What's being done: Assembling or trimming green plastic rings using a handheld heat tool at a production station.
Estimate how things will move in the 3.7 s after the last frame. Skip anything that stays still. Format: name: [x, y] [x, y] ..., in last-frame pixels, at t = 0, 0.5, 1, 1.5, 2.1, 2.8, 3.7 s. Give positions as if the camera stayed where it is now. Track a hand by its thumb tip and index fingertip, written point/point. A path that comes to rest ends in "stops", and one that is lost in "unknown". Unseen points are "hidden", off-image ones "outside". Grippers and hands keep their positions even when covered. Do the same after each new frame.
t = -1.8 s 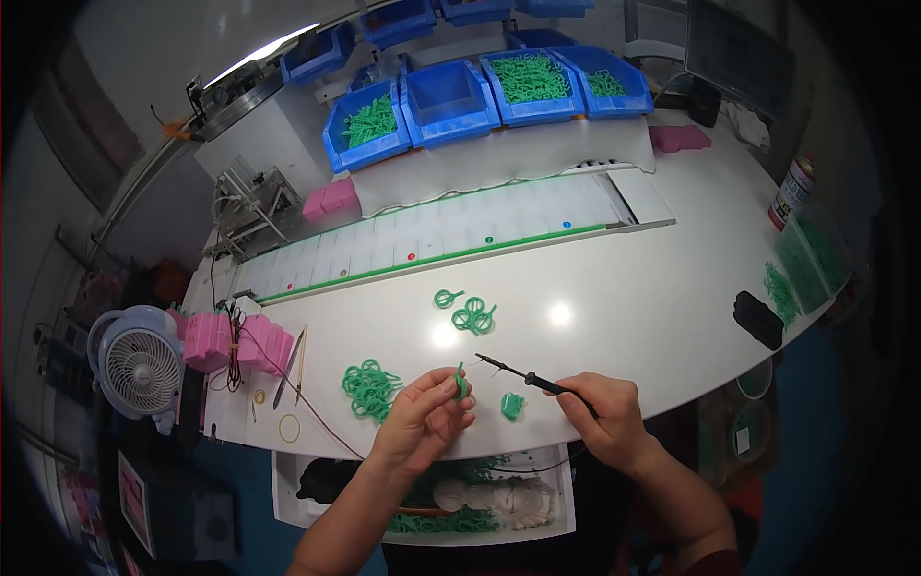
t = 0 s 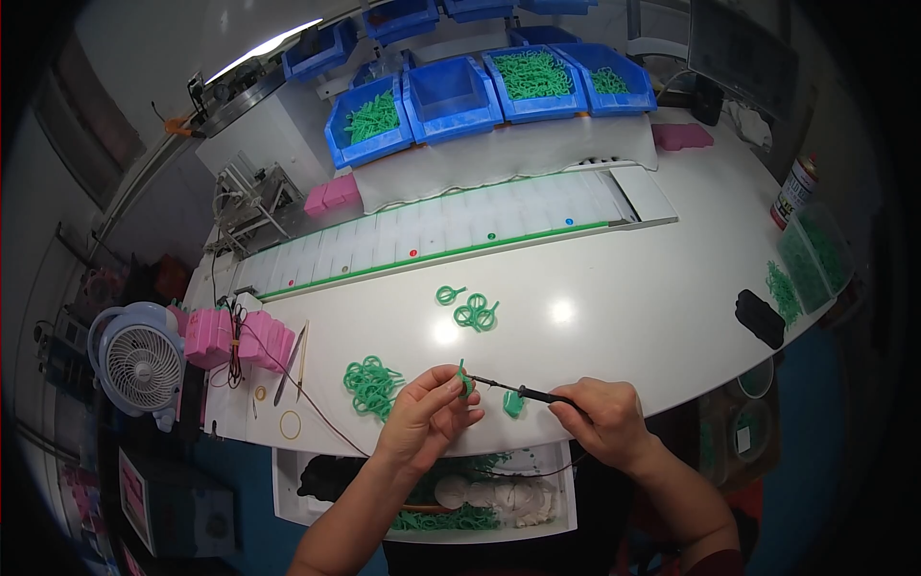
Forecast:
black soldering iron: [534, 393] [538, 394] [551, 381] [559, 369] [564, 366] [521, 372] [511, 382]
green plastic ring: [463, 382] [463, 381] [463, 383] [463, 386] [467, 401] [483, 409] [483, 417]
right hand: [552, 409]/[558, 400] [555, 407]/[561, 398] [566, 396]/[568, 390] [576, 385]/[570, 383] [578, 381]/[571, 380] [525, 410]/[528, 391] [518, 415]/[519, 400]

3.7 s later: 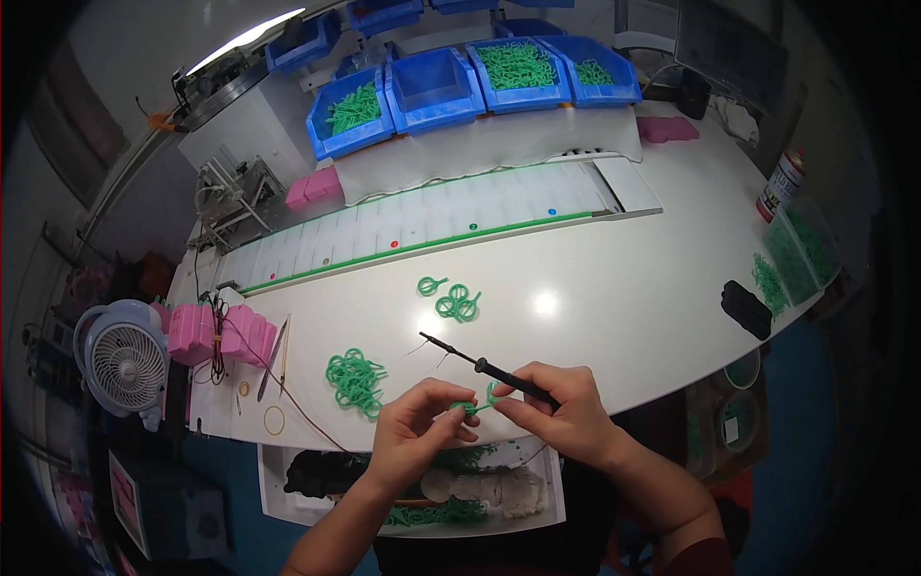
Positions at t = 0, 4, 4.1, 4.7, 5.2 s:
black soldering iron: [494, 373] [528, 407] [528, 407] [540, 395] [541, 389]
green plastic ring: [466, 409] hidden hidden [453, 400] [448, 397]
right hand: [502, 407]/[503, 392] [547, 414]/[554, 407] [547, 414]/[553, 407] [558, 404]/[560, 398] [557, 400]/[558, 394]

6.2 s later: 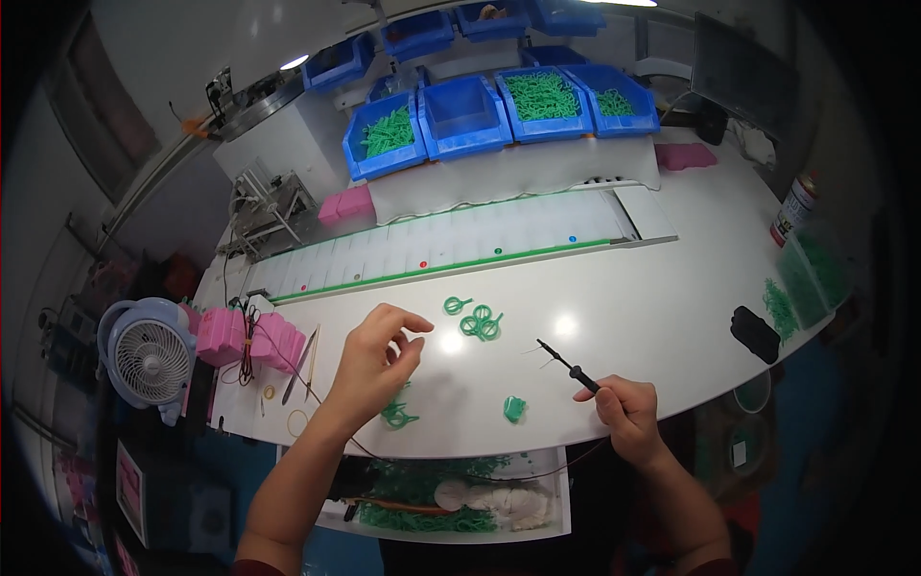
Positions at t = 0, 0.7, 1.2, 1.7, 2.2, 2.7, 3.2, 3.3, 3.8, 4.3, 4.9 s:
black soldering iron: [583, 379] [592, 366] [520, 365] [516, 366] [507, 371] [509, 373] [512, 378] [511, 382] [510, 400] [513, 391] [504, 375]
green plastic ring: [469, 325] [472, 365] [503, 429] [505, 423] [505, 426] [506, 427] [501, 420] [495, 420] [496, 418] [498, 420] [498, 427]
left hand: [411, 339]/[421, 328] [472, 374]/[467, 375] [491, 409]/[505, 434] [491, 411]/[516, 413] [492, 425]/[509, 414] [495, 427]/[510, 414] [491, 419]/[507, 406] [488, 419]/[506, 408] [492, 421]/[500, 410] [491, 423]/[503, 404] [489, 428]/[504, 413]
right hand: [595, 391]/[582, 397] [590, 397]/[582, 391] [529, 403]/[514, 398] [519, 405]/[520, 405] [515, 408]/[519, 406] [516, 408]/[521, 406] [519, 416]/[522, 409] [519, 421]/[521, 411] [519, 428]/[523, 413] [518, 424]/[522, 410] [510, 412]/[515, 406]

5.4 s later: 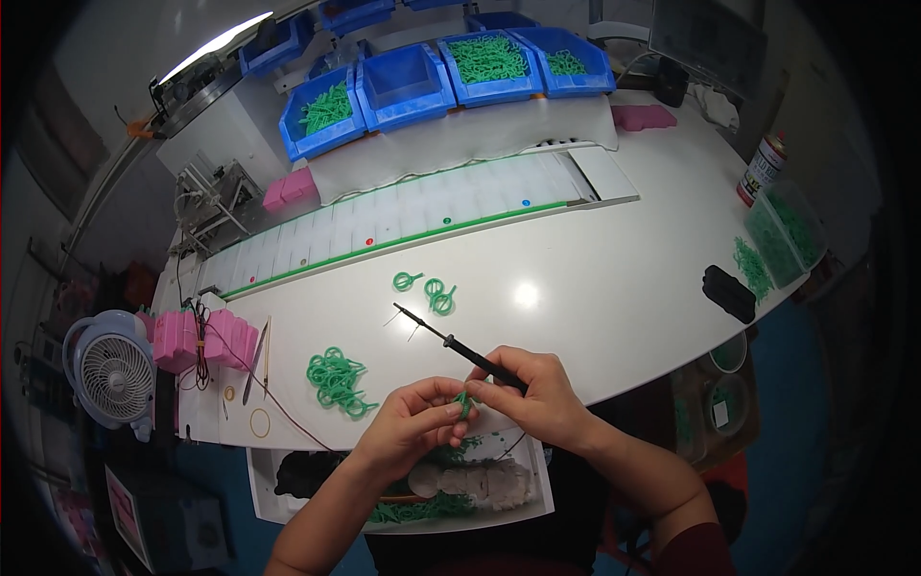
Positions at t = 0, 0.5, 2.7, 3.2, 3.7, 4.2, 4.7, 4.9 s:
black soldering iron: [462, 350] [465, 349] [491, 381] [492, 380] [493, 381] [506, 368] [511, 365] [520, 354]
green plastic ring: [463, 406] [463, 404] hidden hidden [420, 373] [420, 372] [324, 376] hidden
right hand: [473, 388]/[480, 382] [475, 387]/[480, 381] [513, 397]/[520, 386] [514, 396]/[521, 385] [514, 396]/[521, 386] [525, 387]/[526, 379] [532, 379]/[527, 376] [538, 370]/[531, 369]

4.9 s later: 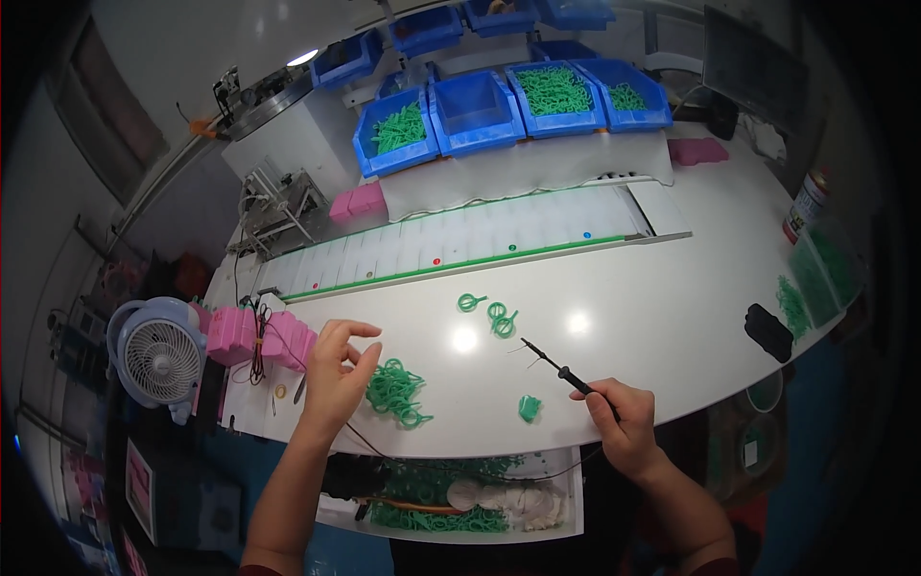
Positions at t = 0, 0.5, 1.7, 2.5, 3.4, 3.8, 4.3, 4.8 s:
black soldering iron: [573, 380] [576, 375] [509, 366] [556, 399] [555, 403] [561, 402] [527, 400] [522, 404]
green plastic ring: [468, 302] [462, 307] [510, 426] [482, 393] [481, 394] [490, 401] [519, 424] [516, 424]
left hand: [380, 351]/[376, 337] [463, 320]/[451, 311] [493, 413]/[514, 416] [473, 396]/[482, 377] [473, 397]/[481, 382] [479, 404]/[488, 387] [503, 429]/[514, 411] [503, 431]/[513, 412]
right hand: [588, 397]/[581, 395] [591, 392]/[581, 393] [516, 409]/[514, 406] [577, 416]/[580, 410] [574, 419]/[579, 414] [577, 417]/[581, 413] [535, 433]/[538, 416] [533, 435]/[535, 420]

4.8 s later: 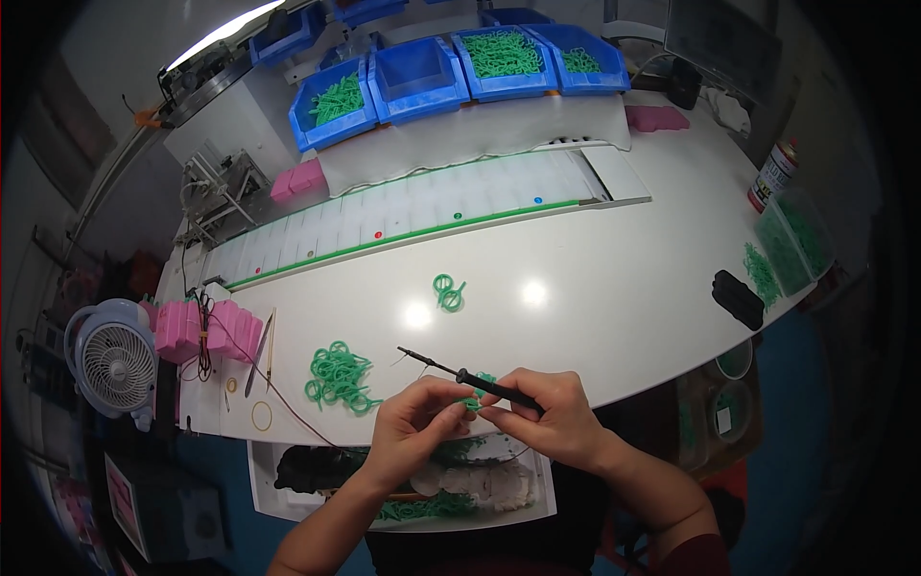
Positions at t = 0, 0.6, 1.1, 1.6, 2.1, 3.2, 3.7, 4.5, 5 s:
black soldering iron: [476, 382] [479, 379] [480, 374] [533, 385] [529, 394] [526, 396] [527, 395] [543, 374] [551, 369]
green plastic ring: [471, 405] [470, 404] [468, 405] [453, 402] [455, 404] [456, 406] [455, 404] [450, 404] [313, 351]
left hand: [458, 411]/[468, 391] [461, 412]/[467, 394] [459, 411]/[464, 394] [446, 408]/[451, 394] [446, 412]/[453, 396] [448, 413]/[452, 397] [448, 413]/[454, 397] [444, 410]/[449, 395] [312, 353]/[315, 339]
right hand: [491, 414]/[491, 399] [491, 412]/[492, 398] [490, 411]/[495, 393] [554, 392]/[558, 386] [551, 399]/[554, 392] [548, 403]/[554, 393] [548, 403]/[554, 393] [560, 380]/[557, 377] [567, 375]/[561, 375]

